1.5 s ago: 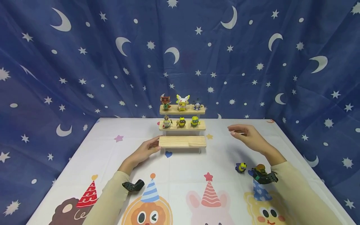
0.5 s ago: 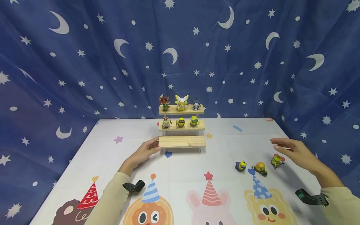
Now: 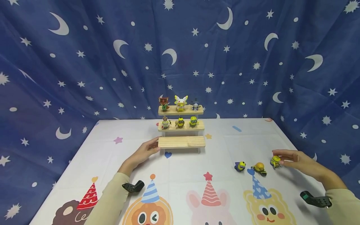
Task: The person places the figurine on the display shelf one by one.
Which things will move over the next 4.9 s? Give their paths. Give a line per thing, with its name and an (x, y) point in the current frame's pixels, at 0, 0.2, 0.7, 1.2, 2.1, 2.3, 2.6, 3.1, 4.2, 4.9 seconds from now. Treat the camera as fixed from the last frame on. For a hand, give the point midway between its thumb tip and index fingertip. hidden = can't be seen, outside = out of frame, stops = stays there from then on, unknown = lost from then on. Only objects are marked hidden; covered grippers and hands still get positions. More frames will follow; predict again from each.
yellow minion figurine in gray outfit: (275, 162) (276, 162) (276, 161) (273, 160) (265, 148) (258, 147) (250, 144) (230, 143) (196, 139) (172, 139)
right hand: (276, 157) (275, 158) (273, 159) (271, 158) (264, 146) (257, 145) (248, 143) (228, 141) (193, 137) (170, 136)

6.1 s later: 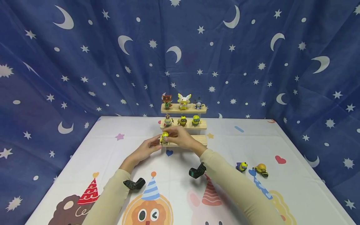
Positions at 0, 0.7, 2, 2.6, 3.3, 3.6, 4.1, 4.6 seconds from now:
right hand: (163, 135) (162, 136) (192, 141) (222, 148) (243, 162) (242, 165) (241, 166) (239, 162)

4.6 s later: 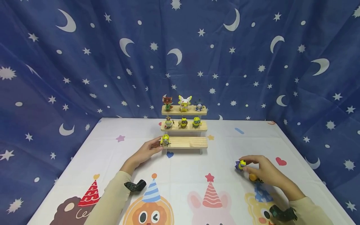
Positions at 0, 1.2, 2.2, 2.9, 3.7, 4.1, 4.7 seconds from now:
minion figurine with blue cape: (241, 165) (222, 151) (200, 144) (186, 139) (181, 139) stops
right hand: (239, 164) (222, 150) (200, 141) (186, 136) (179, 137) (179, 139) (182, 138)

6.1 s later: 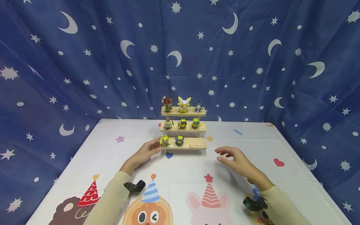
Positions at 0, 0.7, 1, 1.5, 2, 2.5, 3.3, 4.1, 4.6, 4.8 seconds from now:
minion figurine with orange hat: (253, 177) (253, 177) (253, 177) (252, 175) (252, 174) (252, 165) (250, 154) (242, 150) (240, 146) (239, 146)
right hand: (215, 155) (244, 166) (249, 172) (249, 177) (247, 175) (250, 163) (248, 150) (240, 145) (238, 141) (237, 141)

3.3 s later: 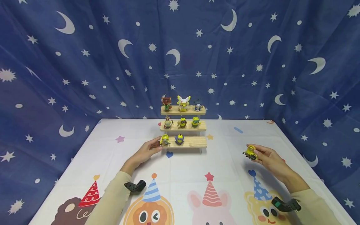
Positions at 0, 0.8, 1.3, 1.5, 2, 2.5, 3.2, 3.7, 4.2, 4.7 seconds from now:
minion figurine with orange hat: (250, 153) (243, 148) (241, 144) (239, 144) (225, 141) (208, 139) (198, 139) (195, 139) stops
right hand: (248, 148) (240, 143) (238, 139) (237, 139) (222, 136) (208, 135) (198, 134) (194, 135) stops

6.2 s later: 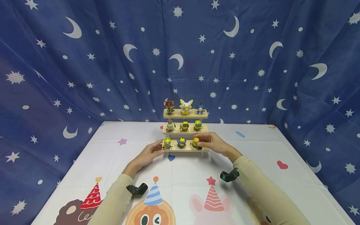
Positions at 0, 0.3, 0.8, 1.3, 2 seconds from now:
right hand: (194, 140) (194, 140) (195, 138) (201, 136) (211, 132)

